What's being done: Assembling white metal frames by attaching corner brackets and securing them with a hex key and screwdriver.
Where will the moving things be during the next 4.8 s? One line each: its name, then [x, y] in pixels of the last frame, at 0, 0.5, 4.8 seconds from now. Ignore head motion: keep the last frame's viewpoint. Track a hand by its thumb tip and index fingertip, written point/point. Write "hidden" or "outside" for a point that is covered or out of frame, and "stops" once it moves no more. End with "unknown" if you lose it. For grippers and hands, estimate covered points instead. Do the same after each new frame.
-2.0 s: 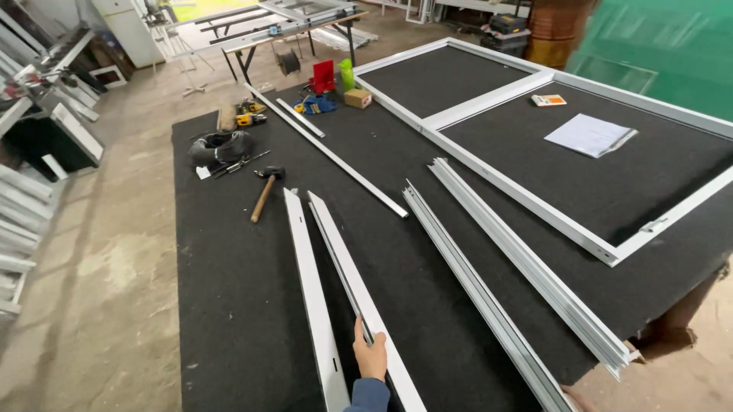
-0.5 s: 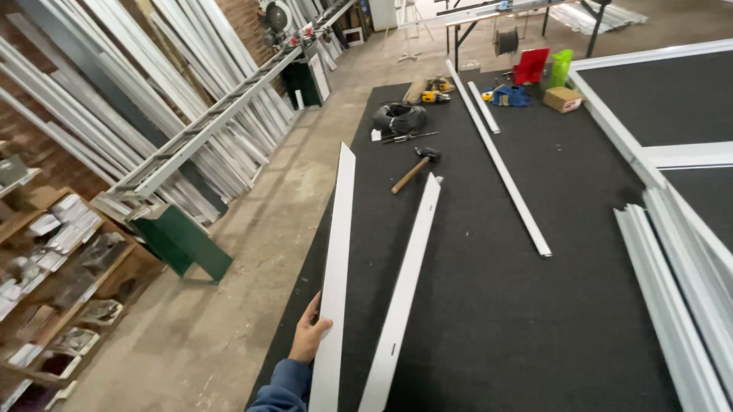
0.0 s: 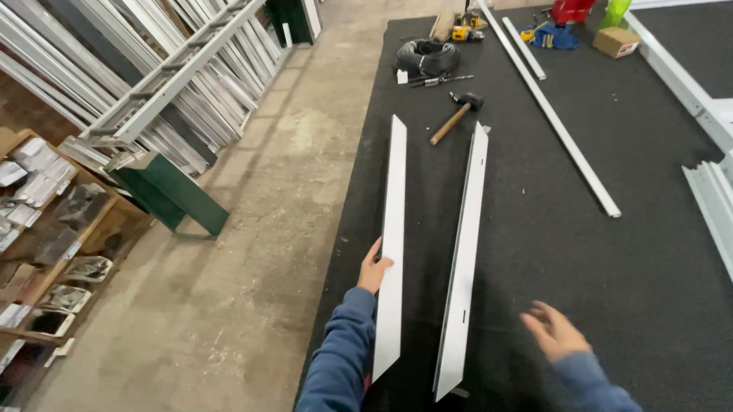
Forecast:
plain white mitred metal profile: [393, 240] [401, 240] [358, 225]
white mitred metal profile with slots: [466, 252] [479, 260] hidden
left hand: [391, 262]/[384, 237] [396, 270]/[388, 251] [341, 322]/[321, 306]
right hand: [533, 317]/[544, 306] [482, 324]/[500, 288] unknown

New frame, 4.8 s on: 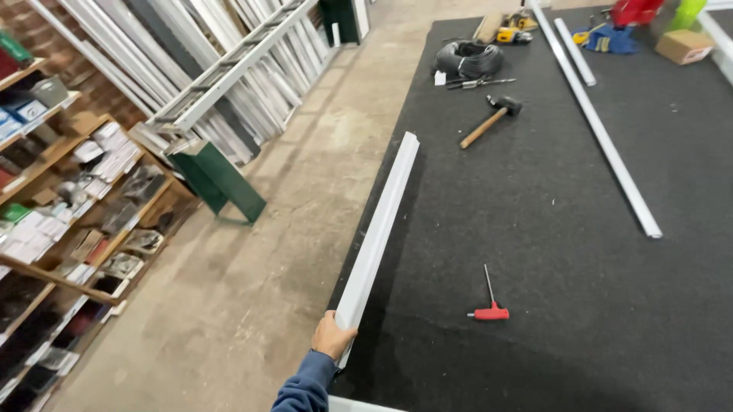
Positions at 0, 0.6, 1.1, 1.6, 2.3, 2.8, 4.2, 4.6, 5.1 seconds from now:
plain white mitred metal profile: [380, 235] [376, 226] [377, 237] [377, 248] [377, 248] [384, 246] [387, 247] [389, 247] [392, 256]
left hand: [356, 331]/[338, 314] [358, 315]/[342, 298] [349, 325]/[353, 297] outside/[346, 404] [330, 359]/[356, 341] [347, 355]/[375, 358] [347, 360]/[374, 362] [347, 359]/[375, 364] [352, 355]/[382, 353]

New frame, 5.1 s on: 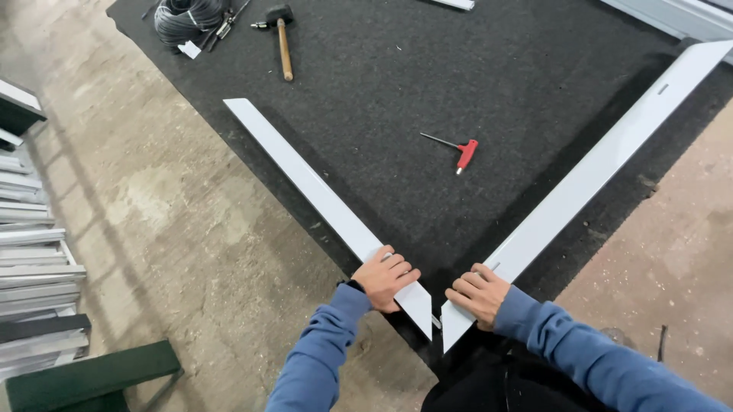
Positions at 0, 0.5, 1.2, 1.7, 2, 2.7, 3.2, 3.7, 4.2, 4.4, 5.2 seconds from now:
plain white mitred metal profile: [329, 208] [328, 212] [325, 207] [336, 207] [336, 207] [336, 207] [336, 207] [336, 207] [340, 209] [344, 203] [341, 210]
white mitred metal profile with slots: [584, 183] [579, 182] [572, 177] [561, 181] [571, 188] [562, 194] [563, 196] [574, 188] [581, 181] [590, 180] [559, 211]
red T-handle hex key: [465, 151] [465, 151] [465, 151] [465, 151] [465, 151] [465, 151] [465, 151] [465, 151] [465, 151] [465, 151] [420, 274]
left hand: [399, 303]/[417, 272] [411, 305]/[425, 283] [411, 308]/[426, 284] [439, 349]/[442, 344] [475, 341]/[479, 328] [459, 320]/[467, 312] [410, 319]/[414, 311] [417, 299]/[421, 298] [447, 310]/[408, 293] [448, 319]/[429, 301] [429, 333]/[400, 322]
right hand: [478, 318]/[448, 293] [480, 316]/[447, 292] [478, 311]/[446, 289] [484, 316]/[448, 272] [486, 298]/[467, 273] [474, 295]/[459, 271] [477, 302]/[447, 267] [444, 312]/[412, 287] [493, 300]/[456, 268] [492, 300]/[456, 267] [433, 271]/[414, 264]

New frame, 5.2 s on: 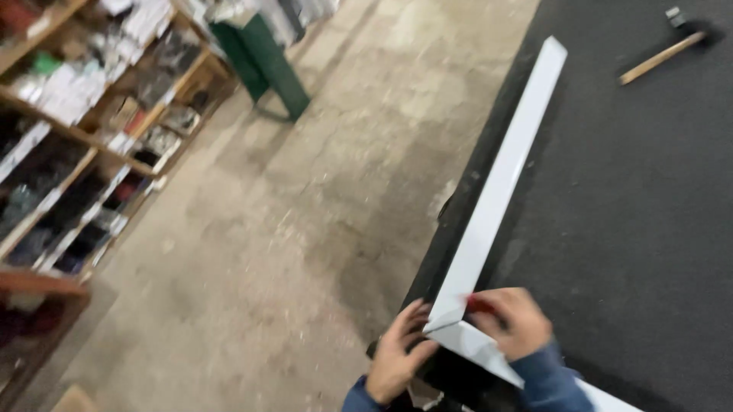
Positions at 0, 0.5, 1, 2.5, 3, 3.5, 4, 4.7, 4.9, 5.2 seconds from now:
plain white mitred metal profile: [500, 183] [500, 183] [537, 247] [493, 207] [488, 222] [484, 227] [494, 226] [485, 238] [483, 236] [489, 234]
white mitred metal profile with slots: [596, 399] [596, 399] [596, 399] [596, 399] outside outside outside stops
red T-handle hex key: [481, 307] outside outside outside outside outside outside outside outside outside
left hand: [426, 335]/[419, 306] outside outside outside/[478, 388] [427, 329]/[424, 320] [427, 344]/[425, 332] [430, 348]/[435, 329] [429, 358]/[435, 329] stops
right hand: [481, 321]/[480, 299] [513, 391]/[465, 347] [497, 369]/[494, 357] outside outside outside outside outside/[473, 393] [470, 411]/[472, 390] [469, 400]/[466, 384]

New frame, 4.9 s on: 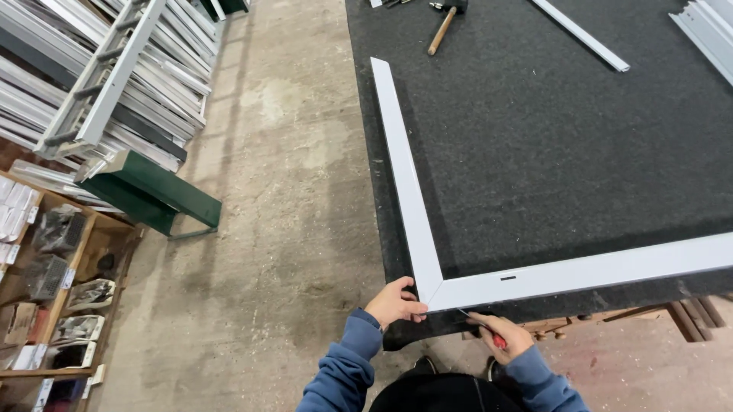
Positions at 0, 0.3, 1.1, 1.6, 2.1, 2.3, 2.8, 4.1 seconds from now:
red T-handle hex key: [497, 338] [502, 325] [493, 354] [497, 348] [499, 339] [485, 337] [472, 332] [500, 334]
left hand: [424, 306]/[420, 285] [424, 306]/[421, 284] [420, 318]/[422, 298] [421, 318]/[421, 299] [422, 315]/[423, 299] [417, 313]/[418, 298] [410, 304]/[411, 293] [434, 304]/[434, 294]
right hand: [483, 330]/[473, 312] [480, 324]/[470, 314] [473, 349]/[471, 340] [478, 340]/[477, 331] [477, 333]/[480, 334] [467, 342]/[480, 326] [478, 329]/[481, 325] [516, 319]/[511, 339]

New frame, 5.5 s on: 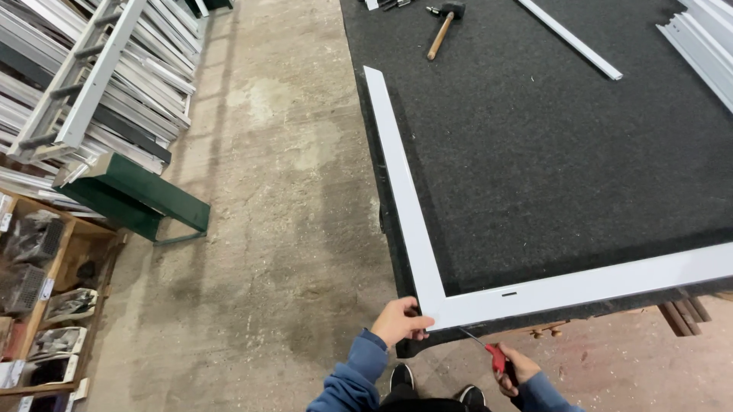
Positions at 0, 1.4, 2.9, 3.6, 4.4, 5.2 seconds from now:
red T-handle hex key: [495, 356] [490, 356] [501, 372] [510, 389] [508, 391] [498, 390]
left hand: [431, 321]/[430, 315] [439, 306]/[420, 297] [438, 323]/[416, 274] [437, 352]/[440, 336] [433, 349]/[422, 326] [420, 336]/[450, 311]
right hand: [505, 340]/[496, 369] [497, 345]/[491, 368] [502, 400]/[505, 350] [504, 410]/[507, 372] [519, 372]/[512, 385] [493, 401]/[506, 369]

